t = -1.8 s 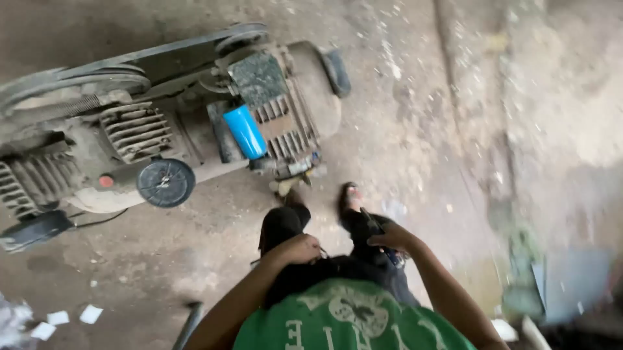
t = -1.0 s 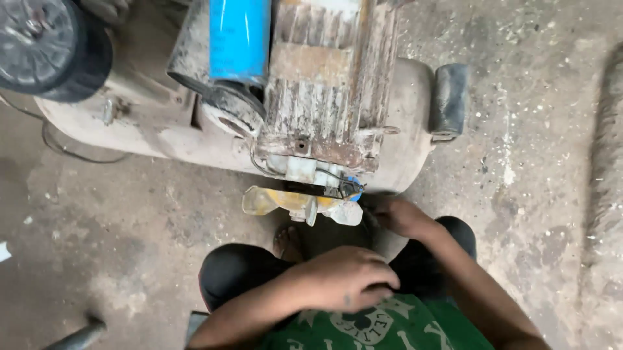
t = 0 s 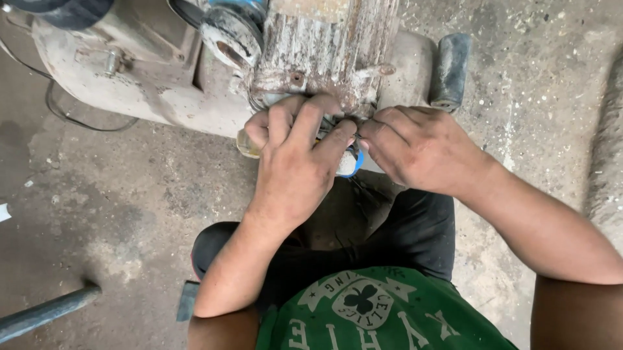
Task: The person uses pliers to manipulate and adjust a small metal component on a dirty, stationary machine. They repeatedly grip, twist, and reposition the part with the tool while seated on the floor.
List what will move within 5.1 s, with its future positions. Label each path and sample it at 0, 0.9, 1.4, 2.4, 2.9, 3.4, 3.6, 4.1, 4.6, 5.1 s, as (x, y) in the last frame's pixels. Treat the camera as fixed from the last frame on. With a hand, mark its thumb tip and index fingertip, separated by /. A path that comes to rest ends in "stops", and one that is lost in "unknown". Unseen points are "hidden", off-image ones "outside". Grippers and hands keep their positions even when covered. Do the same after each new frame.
pliers with blue and white handles: hidden (352, 192) (352, 192) (352, 192) (352, 192) (352, 192) (352, 192) (352, 192) (362, 192) (368, 192)
thin black motor wires: (356, 136) (363, 139) (364, 139) (350, 131) (345, 134) (344, 132) (340, 132) (336, 132) (342, 128) (342, 128)
left hand: (352, 136)/(351, 124) (356, 139)/(349, 128) (355, 145)/(351, 135) (349, 134)/(347, 121) (353, 138)/(341, 135) (349, 158)/(336, 142) (303, 155)/(294, 148) (283, 160)/(283, 156) (223, 136)/(223, 135) (338, 208)/(329, 202)
right hand: (364, 136)/(366, 131) (374, 144)/(367, 158) (367, 138)/(382, 147) (356, 140)/(353, 133) (362, 139)/(358, 136) (361, 144)/(357, 133) (356, 151)/(355, 139) (359, 140)/(355, 136) (358, 209)/(367, 194) (369, 198)/(373, 190)

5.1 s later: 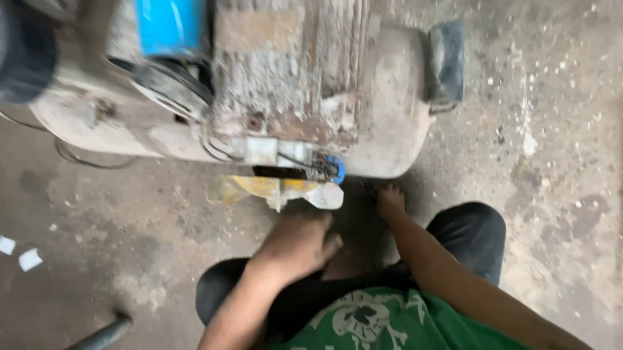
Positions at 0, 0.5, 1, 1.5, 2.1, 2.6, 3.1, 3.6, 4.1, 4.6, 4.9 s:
pliers with blue and white handles: (374, 202) (380, 198) (372, 216) (340, 294) hidden hidden hidden hidden hidden hidden hidden
dusty dark blue capacitor: (335, 169) (335, 169) (335, 169) (334, 178) (333, 186) (368, 19) (271, 56) stops
thin black motor wires: (313, 167) (313, 167) (313, 167) (305, 176) hidden hidden (244, 248) (284, 196) (294, 190) (306, 171) (299, 172)
left hand: (334, 239)/(325, 231) (345, 227)/(333, 205) (344, 228)/(338, 206) (308, 275)/(309, 255) (308, 253)/(309, 240) (316, 199)/(306, 197) (164, 235)/(173, 205) (301, 220)/(293, 216) (296, 229)/(283, 221) (326, 202)/(307, 192) (313, 187)/(309, 176)
right hand: (379, 203)/(383, 193) (378, 202)/(388, 195) (354, 215)/(356, 219) (313, 174)/(309, 167) (322, 204)/(335, 172) (422, 37)/outside (376, 102)/(349, 131) (302, 182)/(308, 187) (331, 169)/(324, 166) (331, 158)/(326, 157) (402, 175)/(388, 190)

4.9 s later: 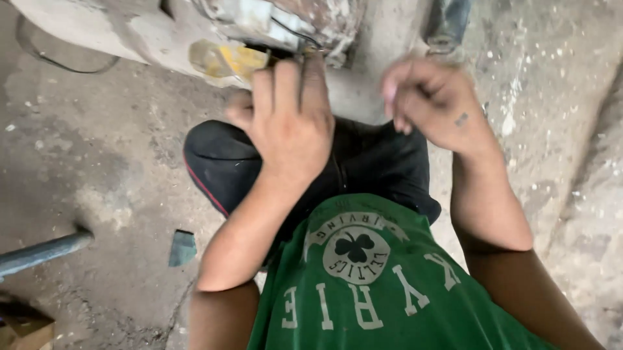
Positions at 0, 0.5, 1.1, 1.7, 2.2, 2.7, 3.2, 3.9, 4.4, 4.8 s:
pliers with blue and white handles: hidden (363, 153) (386, 150) (365, 117) (345, 93) (341, 92) (371, 91) (351, 81) (349, 77) (346, 70)
thin black motor wires: (307, 41) (319, 46) (320, 49) (320, 52) (320, 52) (320, 52) (320, 45) (319, 34) (312, 31) (310, 33)
left hand: (318, 60)/(315, 50) (315, 53)/(319, 73) (334, 47)/(332, 53) outside outside outside (309, 23)/(324, 22) outside/(295, 12) outside/(291, 13) outside/(291, 13)
right hand: (401, 87)/(386, 99) (362, 158)/(367, 154) (388, 177)/(399, 171) (353, 154)/(348, 128) (331, 121)/(345, 111) (326, 122)/(335, 103) (356, 111)/(374, 123) (358, 124)/(369, 84) (364, 113)/(372, 88) (349, 98)/(370, 93)

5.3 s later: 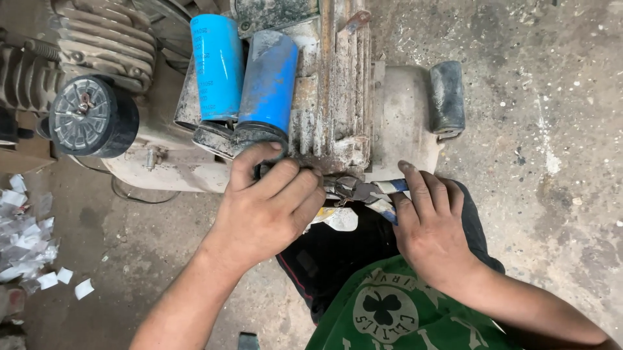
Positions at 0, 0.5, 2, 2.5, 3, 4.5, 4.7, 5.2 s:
right hand: (403, 212)/(403, 201) (359, 212)/(384, 202) (395, 214)/(389, 194) (405, 210)/(398, 193) (400, 211)/(399, 193) (375, 209)/(384, 194) (384, 207)/(393, 198) (364, 209)/(380, 190)

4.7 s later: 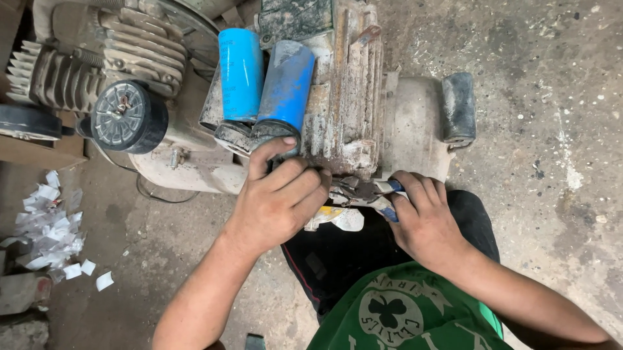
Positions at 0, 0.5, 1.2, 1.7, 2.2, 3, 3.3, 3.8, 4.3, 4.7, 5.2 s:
pliers with blue and white handles: (375, 194) (375, 195) (375, 195) (377, 194) (377, 197) (380, 208) (376, 200) (376, 200) (389, 198) (376, 203) (375, 204)
left hand: (324, 167)/(314, 196) (328, 166)/(317, 194) (326, 168)/(316, 192) (323, 170)/(315, 191) (322, 166)/(317, 189) (322, 169)/(317, 190) (319, 169)/(316, 190) (321, 170)/(314, 191) (321, 170)/(310, 195) (324, 171)/(315, 189) (337, 178)/(329, 189)
right hand: (391, 212)/(400, 203) (371, 212)/(387, 194) (369, 210)/(386, 196) (370, 213)/(386, 196) (376, 206)/(396, 200) (374, 232)/(371, 209) (368, 220)/(382, 201) (366, 216)/(393, 208) (381, 219)/(389, 203) (372, 220)/(388, 208) (373, 222)/(389, 209)

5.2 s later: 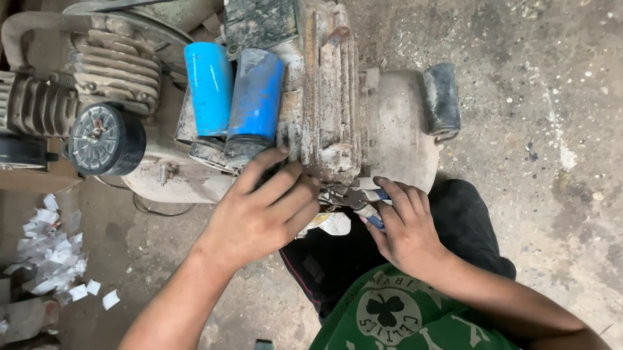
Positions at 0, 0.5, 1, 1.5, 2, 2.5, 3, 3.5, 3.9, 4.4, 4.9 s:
right hand: (364, 219)/(378, 206) (378, 217)/(383, 203) (378, 215)/(386, 206) (381, 219)/(383, 201) (373, 222)/(383, 208) (375, 218)/(381, 201) (363, 215)/(380, 207) (351, 225)/(362, 212) (357, 218)/(372, 205) (361, 220)/(378, 209) (377, 214)/(386, 203)

